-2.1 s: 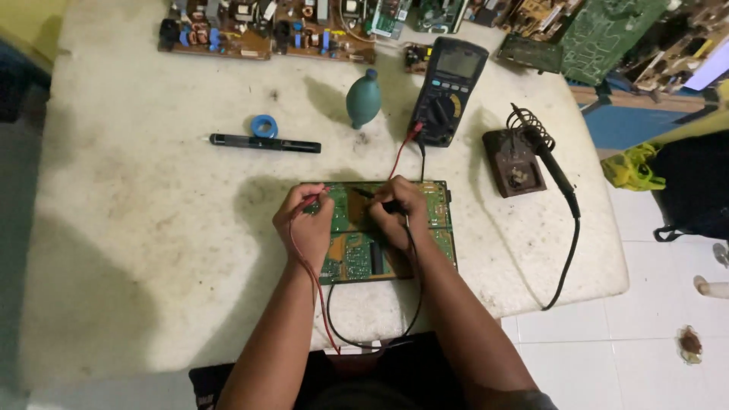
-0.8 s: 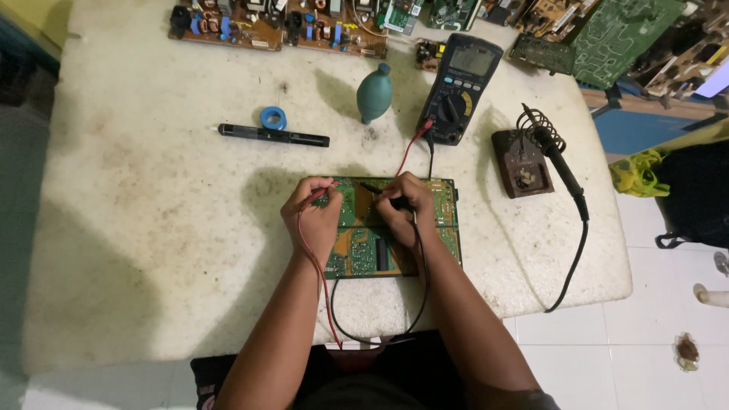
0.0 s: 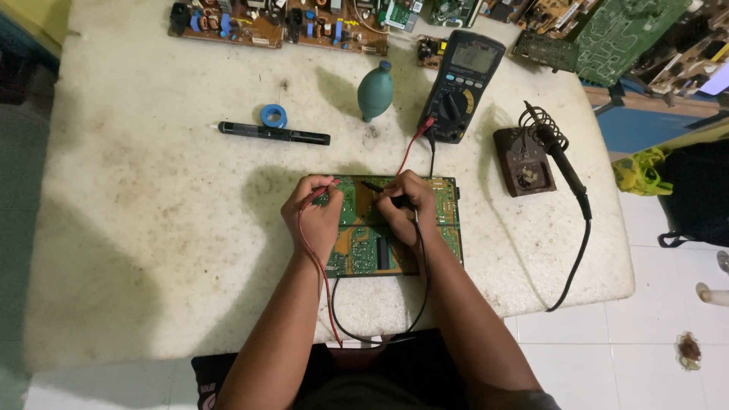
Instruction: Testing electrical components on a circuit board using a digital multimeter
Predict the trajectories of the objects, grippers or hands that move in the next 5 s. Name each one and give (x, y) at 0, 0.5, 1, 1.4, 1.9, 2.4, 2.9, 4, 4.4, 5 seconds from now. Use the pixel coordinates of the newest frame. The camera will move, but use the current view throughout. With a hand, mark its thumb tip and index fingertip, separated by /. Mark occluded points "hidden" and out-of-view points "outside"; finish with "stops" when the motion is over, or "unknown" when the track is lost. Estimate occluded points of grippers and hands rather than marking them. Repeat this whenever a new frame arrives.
black multimeter probe: (383, 191) (383, 192) (382, 191) (382, 191) (387, 193) (383, 193) (383, 192) (384, 193) (412, 202) (437, 216)
right hand: (381, 195)/(387, 199) (381, 194)/(387, 198) (382, 194)/(386, 198) (382, 195)/(386, 198) (385, 195)/(391, 200) (382, 196)/(387, 200) (382, 195)/(388, 200) (383, 196)/(388, 200) (408, 204)/(410, 204) (434, 220)/(444, 224)

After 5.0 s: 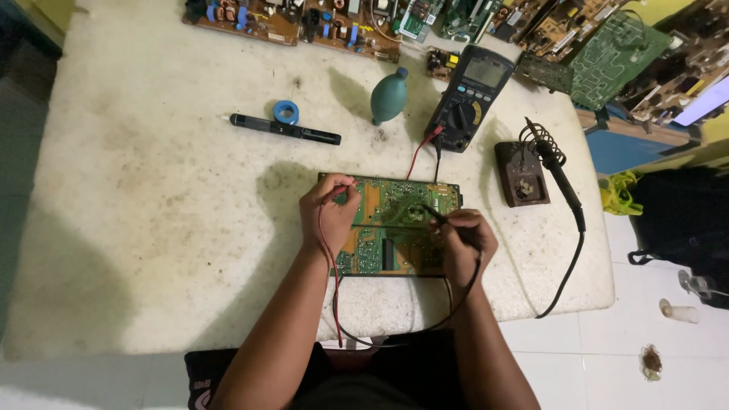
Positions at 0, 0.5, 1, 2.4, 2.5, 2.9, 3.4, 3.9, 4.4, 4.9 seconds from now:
red multimeter probe: (339, 190) (339, 191) (338, 191) (368, 208) stops
black multimeter probe: (442, 220) (425, 206) (420, 210) (419, 209) (419, 210) (417, 209) stops
left hand: (351, 188)/(350, 185) (351, 189)/(351, 185) (352, 188)/(350, 184) (380, 207)/(384, 204) stops
right hand: (439, 224)/(448, 227) (424, 212)/(438, 215) (422, 215)/(431, 220) (420, 215)/(430, 223) (421, 214)/(430, 222) (419, 214)/(426, 219) (413, 214)/(420, 218) stops

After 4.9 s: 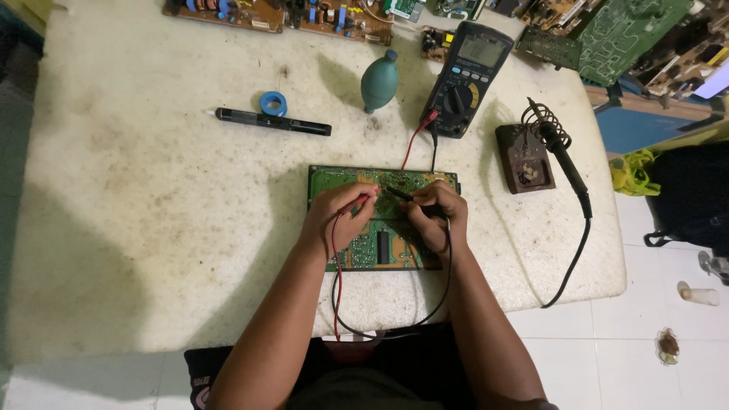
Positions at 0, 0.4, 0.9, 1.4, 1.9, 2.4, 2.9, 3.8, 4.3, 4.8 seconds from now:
black multimeter probe: (409, 198) (409, 198) (410, 197) (409, 199) (411, 201) (410, 218) stops
right hand: (410, 204)/(417, 206) (411, 203)/(417, 206) (410, 204)/(417, 206) (411, 205)/(417, 207) (411, 206)/(418, 207) (409, 225)/(417, 229) stops

